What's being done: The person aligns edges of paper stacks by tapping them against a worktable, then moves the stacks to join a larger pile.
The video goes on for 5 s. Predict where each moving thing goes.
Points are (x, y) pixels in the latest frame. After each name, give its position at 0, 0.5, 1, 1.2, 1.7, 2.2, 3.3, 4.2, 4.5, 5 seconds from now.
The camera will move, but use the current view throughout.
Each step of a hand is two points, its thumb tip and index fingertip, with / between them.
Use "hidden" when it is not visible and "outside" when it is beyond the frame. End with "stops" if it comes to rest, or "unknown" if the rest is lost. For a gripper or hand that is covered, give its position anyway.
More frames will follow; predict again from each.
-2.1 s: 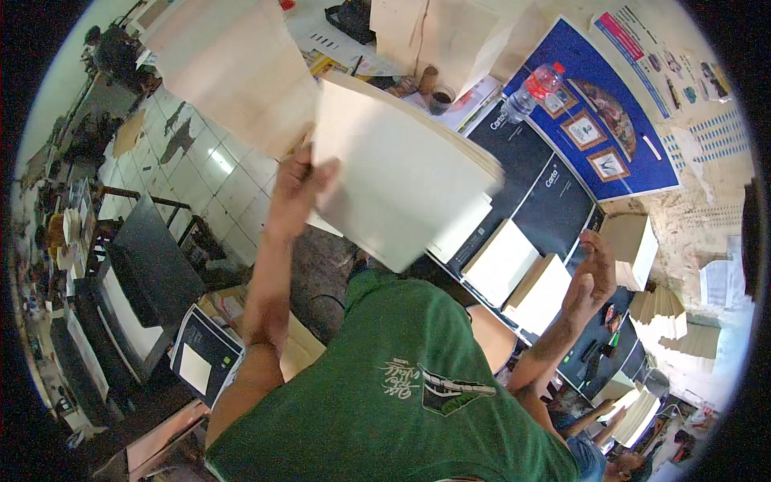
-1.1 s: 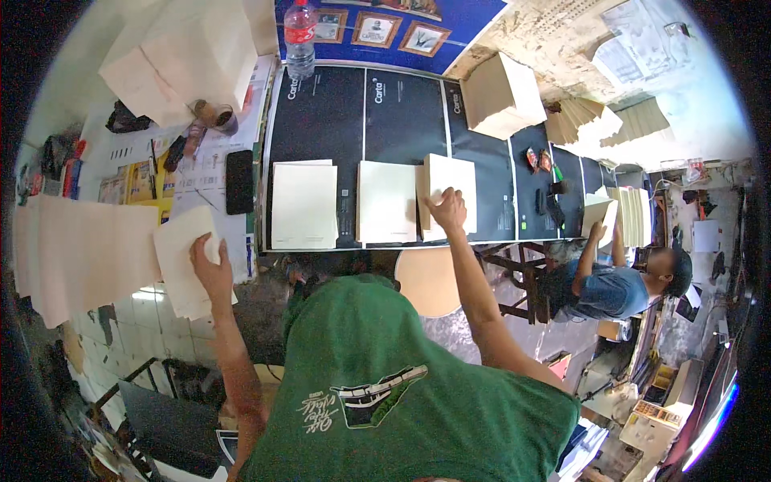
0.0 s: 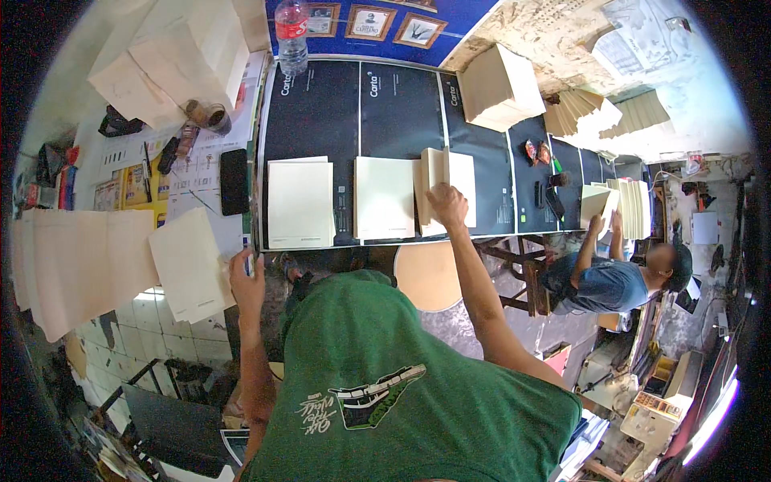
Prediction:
thin bundle of cream sheets: (447, 188) (447, 189) (445, 186) (443, 186) (394, 196) (389, 190) (190, 258) hidden hidden hidden
left hand: (258, 257)/(249, 250) (261, 257)/(252, 250) (261, 256)/(252, 249) (266, 253)/(258, 245) (295, 212)/(263, 203) (294, 211)/(280, 203) (174, 268)/(158, 262) (174, 254)/(154, 259) stops
right hand: (428, 193)/(440, 187) (436, 193)/(440, 185) (430, 192)/(439, 188) (439, 191)/(443, 181) (349, 205)/(373, 190) (378, 197)/(382, 198) (423, 200)/(443, 196) (435, 198)/(437, 193) (435, 197)/(439, 188) (432, 197)/(439, 184)

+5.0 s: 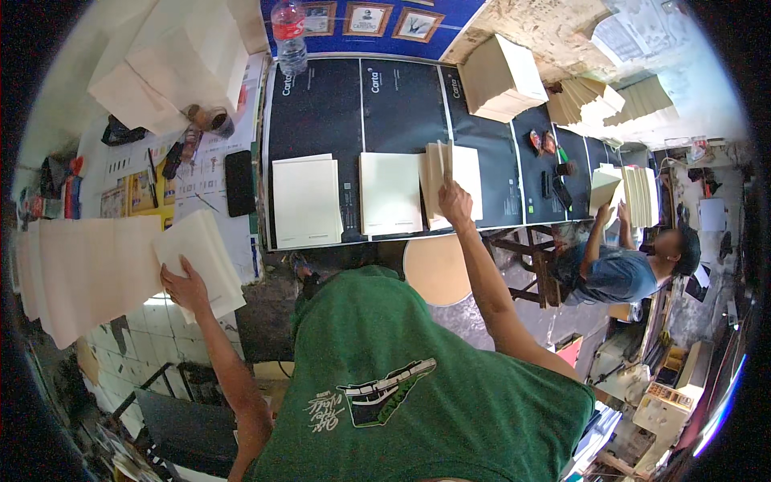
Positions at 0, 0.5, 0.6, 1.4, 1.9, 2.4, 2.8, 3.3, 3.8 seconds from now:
thick stack of cream paper: (200, 263) (199, 263) (199, 262) (200, 262) (191, 283) stops
thin bundle of cream sheets: (452, 182) (452, 183) (452, 183) (444, 184) (400, 186) (316, 209) (335, 192) (324, 197) (213, 259)
left hand: (181, 258)/(162, 264) (182, 258)/(162, 264) (181, 258)/(162, 264) (180, 255)/(157, 264) (306, 213)/(272, 205) (290, 201)/(281, 203) (318, 215)/(302, 197) (318, 207)/(300, 197) (204, 249)/(166, 259)
right hand: (438, 190)/(444, 177) (434, 189)/(444, 179) (434, 189)/(444, 179) (415, 189)/(423, 186) (386, 193)/(392, 195) (325, 218)/(331, 183) (370, 188)/(361, 174) (358, 188)/(355, 165) (268, 272)/(271, 267)

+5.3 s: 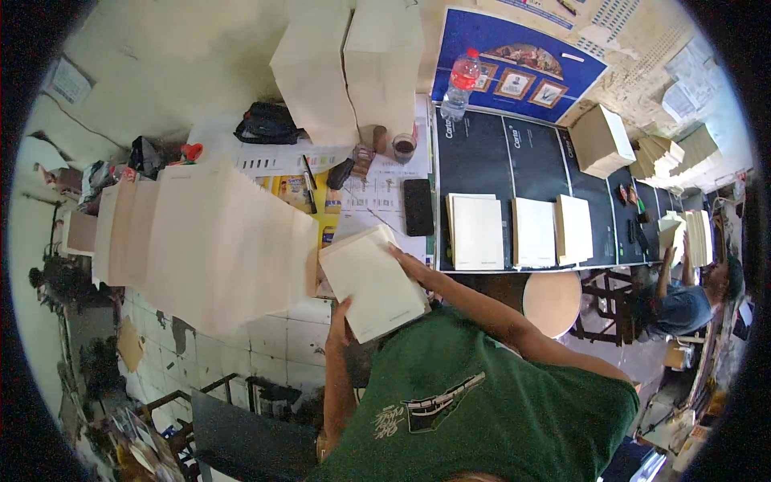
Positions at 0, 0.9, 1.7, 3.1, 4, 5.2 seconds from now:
thick stack of cream paper: (372, 283) (365, 268) (391, 269) (386, 258) (379, 264) (374, 262)
left hand: (348, 298)/(355, 294) (342, 305)/(342, 285) (337, 255)/(349, 252) (326, 250)/(342, 233) (406, 269)/(362, 235) (356, 268)/(329, 241)
right hand: (390, 245)/(379, 263) (412, 281)/(387, 219) (388, 218)/(375, 237) (431, 210)/(407, 210) (410, 209)/(382, 230) (418, 224)/(409, 205)

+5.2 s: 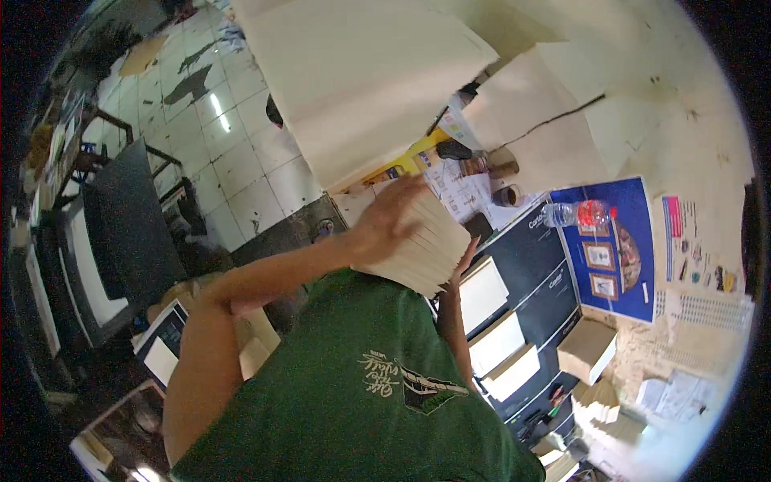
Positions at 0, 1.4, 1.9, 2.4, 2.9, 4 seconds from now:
left hand: (424, 232)/(425, 189) (403, 205)/(409, 190) (399, 202)/(412, 192) (407, 187)/(430, 194) (391, 204)/(408, 196) (392, 203)/(412, 189)

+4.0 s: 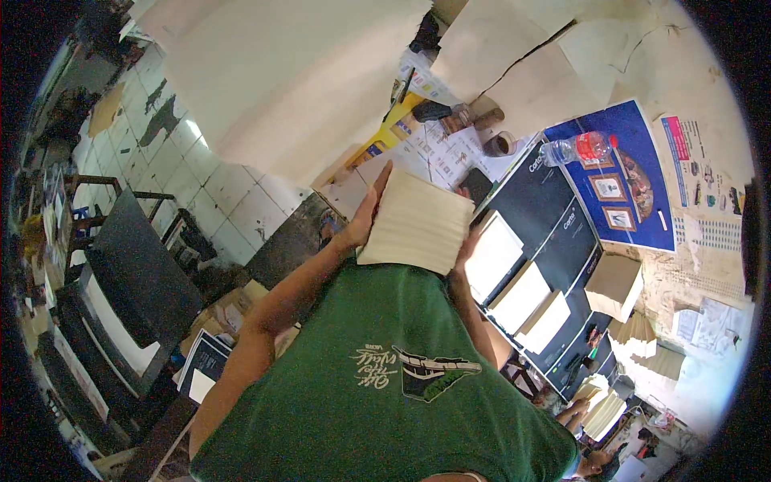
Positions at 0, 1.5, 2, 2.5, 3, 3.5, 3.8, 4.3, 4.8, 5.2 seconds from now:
left hand: (371, 184)/(390, 163) (356, 246)/(369, 210) (354, 228)/(366, 198) (359, 198)/(370, 186) (375, 185)/(386, 181) (376, 180)/(395, 158) (373, 182)/(395, 163) (376, 152)/(398, 153) (372, 183)/(393, 155) (377, 184)/(396, 156)
right hand: (479, 215)/(460, 192) (434, 267)/(446, 192) (437, 260)/(448, 187) (490, 209)/(481, 191) (477, 225)/(465, 208) (482, 231)/(465, 218) (477, 236)/(460, 216) (487, 201)/(456, 195) (483, 227)/(462, 198) (480, 222)/(461, 196)

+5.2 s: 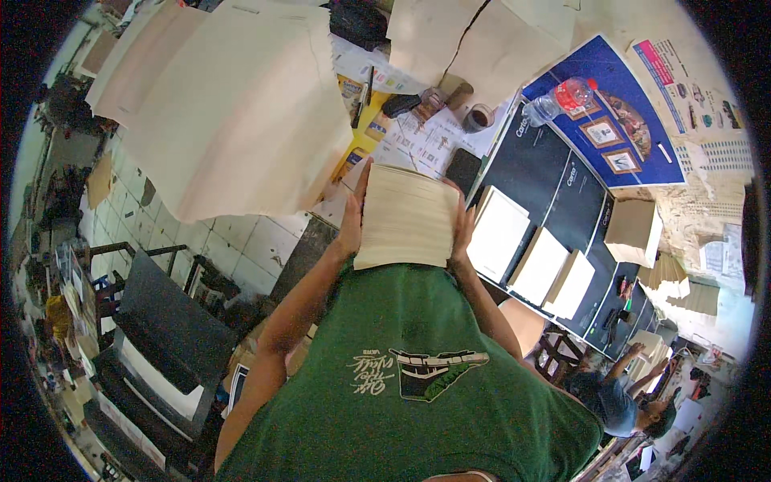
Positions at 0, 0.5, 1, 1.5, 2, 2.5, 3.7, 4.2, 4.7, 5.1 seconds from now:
thick stack of cream paper: (407, 217) (407, 219) (409, 214) (413, 213) (412, 219) (412, 219) (392, 221) (392, 222) (395, 218) (402, 212)
left hand: (353, 196)/(370, 162) (351, 170)/(375, 167) (350, 210)/(367, 192) (356, 202)/(367, 184) (352, 177)/(378, 177) (359, 203)/(373, 181) (355, 252)/(370, 181) (361, 257)/(367, 184) (373, 253)/(371, 182) (379, 247)/(382, 178)
right hand: (470, 206)/(448, 183) (468, 188)/(435, 187) (473, 206)/(447, 195) (474, 208)/(452, 195) (472, 203)/(452, 189) (473, 211)/(455, 197) (429, 264)/(402, 188) (426, 261)/(406, 187) (415, 262)/(422, 180) (421, 251)/(420, 175)

